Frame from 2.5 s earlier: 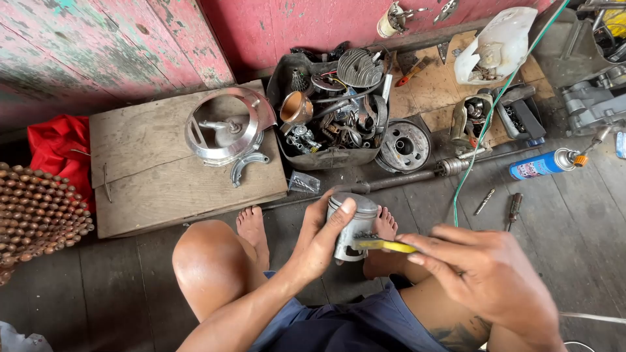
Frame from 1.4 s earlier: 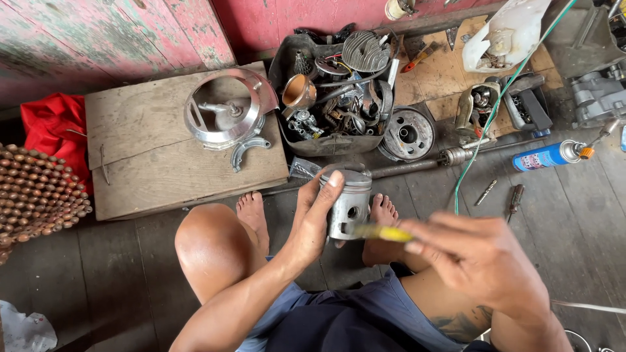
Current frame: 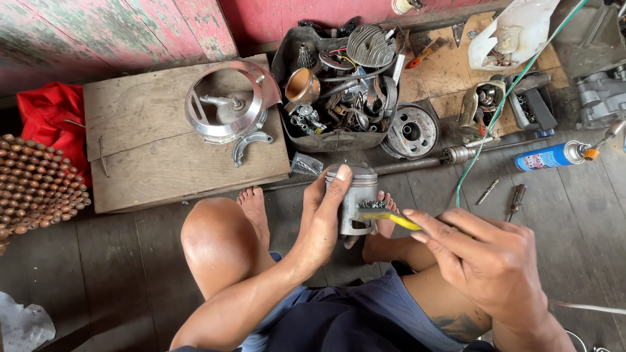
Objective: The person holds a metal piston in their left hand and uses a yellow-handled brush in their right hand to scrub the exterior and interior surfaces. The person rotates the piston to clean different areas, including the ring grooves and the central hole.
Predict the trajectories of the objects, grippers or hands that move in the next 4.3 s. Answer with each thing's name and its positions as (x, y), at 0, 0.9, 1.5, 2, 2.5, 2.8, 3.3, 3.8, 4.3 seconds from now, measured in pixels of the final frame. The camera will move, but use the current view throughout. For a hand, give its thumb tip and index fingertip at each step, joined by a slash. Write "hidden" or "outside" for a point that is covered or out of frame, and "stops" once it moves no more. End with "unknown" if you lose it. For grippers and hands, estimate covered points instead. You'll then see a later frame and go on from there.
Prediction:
metal piston: (355, 200) (353, 200) (349, 197) (340, 194) (348, 199) (350, 199) (349, 203) (343, 199) (350, 207)
yellow-handled wire brush: (399, 220) (408, 210) (402, 219) (406, 214) (402, 217) (408, 209) (408, 213) (400, 219) (398, 230)
left hand: (346, 168)/(361, 191) (351, 169)/(355, 199) (345, 170)/(349, 180) (334, 163)/(338, 189) (347, 172)/(353, 185) (345, 171)/(349, 189) (346, 174)/(355, 180) (336, 173)/(343, 172) (347, 177)/(357, 190)
right hand: (421, 227)/(411, 214) (430, 228)/(423, 207) (429, 233)/(416, 214) (431, 225)/(424, 209) (426, 229)/(416, 212) (431, 224)/(425, 205) (431, 228)/(424, 207) (426, 232)/(418, 214) (422, 238)/(408, 220)

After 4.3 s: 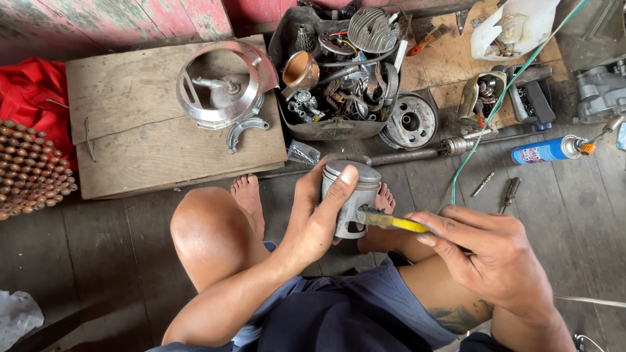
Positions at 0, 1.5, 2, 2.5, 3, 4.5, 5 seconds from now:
yellow-handled wire brush: (401, 224) (406, 227) (400, 219) (407, 219) (403, 216) (402, 218) (403, 208)
left hand: (352, 168)/(360, 182) (354, 170)/(362, 199) (342, 165)/(361, 183) (347, 156)/(356, 187) (349, 161)/(371, 189) (347, 164)/(359, 190) (330, 151)/(350, 185)
right hand: (426, 232)/(413, 214) (440, 233)/(419, 219) (429, 230)/(411, 210) (428, 232)/(417, 210) (436, 225)/(414, 205) (430, 221)/(417, 215) (427, 218)/(416, 203)

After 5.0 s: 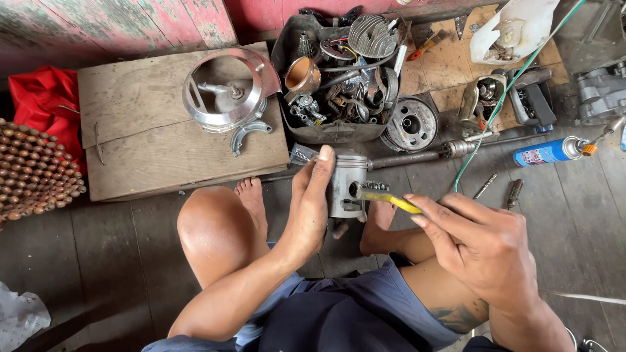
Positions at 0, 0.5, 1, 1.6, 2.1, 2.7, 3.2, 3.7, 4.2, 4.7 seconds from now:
metal piston: (348, 187) (352, 187) (359, 186) (353, 183) (354, 191) (349, 195) (354, 200) (351, 200) (354, 203) (351, 199)
yellow-handled wire brush: (399, 202) (401, 200) (403, 197) (406, 184) (401, 181) (386, 196) (390, 202) (388, 203) (394, 195) (386, 205)
left hand: (327, 147)/(347, 180) (335, 145)/(364, 196) (342, 147)/(372, 196) (343, 149)/(374, 178) (348, 157)/(376, 198) (343, 160)/(359, 202) (348, 164)/(362, 207) (347, 163)/(369, 203) (345, 168)/(352, 183) (342, 166)/(350, 199)
right hand: (423, 212)/(412, 197) (424, 212)/(412, 194) (428, 213)/(416, 192) (432, 203)/(411, 174) (418, 190)/(402, 170) (420, 195)/(394, 194) (423, 202)/(402, 199) (419, 201)/(400, 202) (421, 200)/(405, 191) (413, 210)/(400, 208)

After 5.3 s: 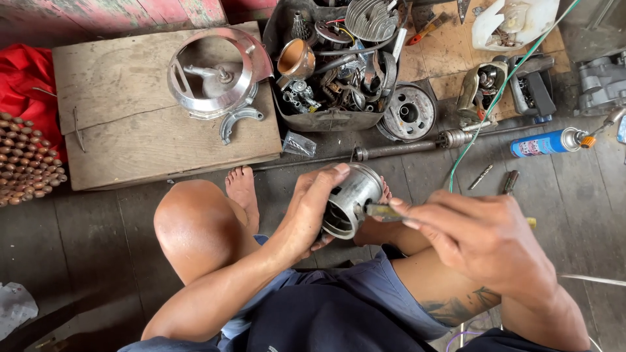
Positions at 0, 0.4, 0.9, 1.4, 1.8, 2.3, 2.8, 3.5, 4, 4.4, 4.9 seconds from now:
metal piston: (351, 200) (348, 200) (347, 199) (355, 205) (346, 196) (349, 206) (345, 196) (347, 198) (344, 194) (344, 195) (354, 182)
yellow-handled wire brush: (389, 212) (390, 198) (387, 200) (396, 200) (389, 201) (388, 206) (394, 212) (390, 216) (382, 206) (383, 212) (402, 202)
left hand: (345, 165)/(362, 196) (342, 164)/(348, 203) (338, 165)/(347, 194) (351, 166)/(370, 219) (329, 159)/(342, 174) (345, 164)/(367, 211) (328, 160)/(339, 167) (333, 177)/(348, 175) (330, 170)/(346, 181) (331, 178)/(345, 169) (354, 179)/(353, 147)
right hand: (420, 212)/(399, 203) (423, 199)/(398, 192) (418, 196)/(404, 202) (420, 205)/(408, 194) (420, 195)/(402, 200) (417, 204)/(403, 205) (420, 207)/(411, 209) (407, 226)/(403, 217) (402, 206)/(396, 209) (400, 225)/(403, 223) (411, 213)/(411, 202)

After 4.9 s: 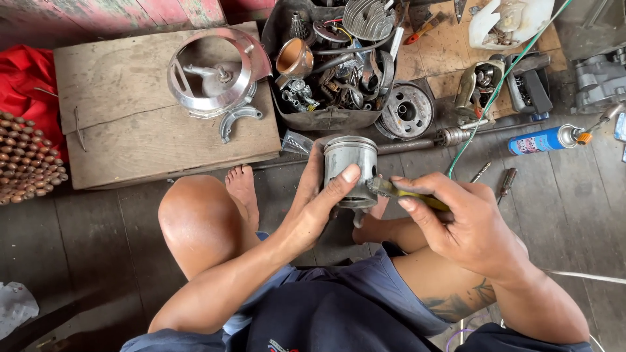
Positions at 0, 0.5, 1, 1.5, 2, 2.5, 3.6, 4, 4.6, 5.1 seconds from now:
metal piston: (351, 172) (348, 170) (345, 166) (346, 160) (339, 157) (336, 150) (341, 152) (338, 151) (334, 150) (320, 162)
yellow-handled wire brush: (399, 192) (397, 195) (400, 188) (440, 170) (438, 178) (389, 189) (370, 200) (369, 200) (376, 201) (376, 199)
left hand: (351, 168)/(350, 138) (348, 165)/(345, 145) (345, 167)/(335, 131) (331, 152)/(337, 123) (303, 130)/(347, 134) (308, 134)/(333, 139) (330, 153)/(323, 117) (324, 147)/(323, 119) (313, 148)/(317, 117) (311, 138)/(310, 117)
right hand: (408, 202)/(407, 192) (408, 209)/(413, 201) (412, 201)/(415, 196) (443, 190)/(445, 146) (448, 192)/(449, 165) (410, 215)/(397, 187) (401, 235)/(382, 201) (405, 234)/(380, 202) (403, 236)/(385, 201) (406, 232)/(385, 197)

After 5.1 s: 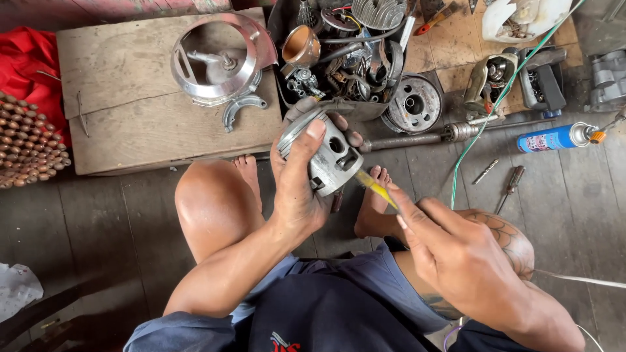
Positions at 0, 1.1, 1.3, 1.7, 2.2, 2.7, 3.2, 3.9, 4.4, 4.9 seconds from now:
metal piston: (325, 152) (332, 155) (331, 156) (328, 157) (330, 155) (334, 158) (337, 149) (355, 150) (343, 146) (344, 146)
yellow-handled wire brush: (380, 192) (369, 207) (357, 202) (364, 201) (367, 203) (374, 201) (355, 194) (381, 200) (378, 195) (366, 194)
left hand: (317, 126)/(315, 104) (312, 118)/(345, 135) (309, 117)/(354, 140) (305, 116)/(334, 133) (300, 112)/(354, 138) (313, 115)/(358, 126) (316, 109)/(356, 132) (317, 122)/(378, 139) (304, 118)/(358, 134) (306, 119)/(360, 132)
right hand: (410, 227)/(390, 190) (397, 227)/(372, 198) (381, 225)/(359, 195) (389, 222)/(365, 190) (390, 219)/(362, 191) (400, 219)/(373, 191) (396, 222)/(368, 190) (419, 219)/(388, 194) (425, 213)/(390, 193) (419, 210)/(379, 194)

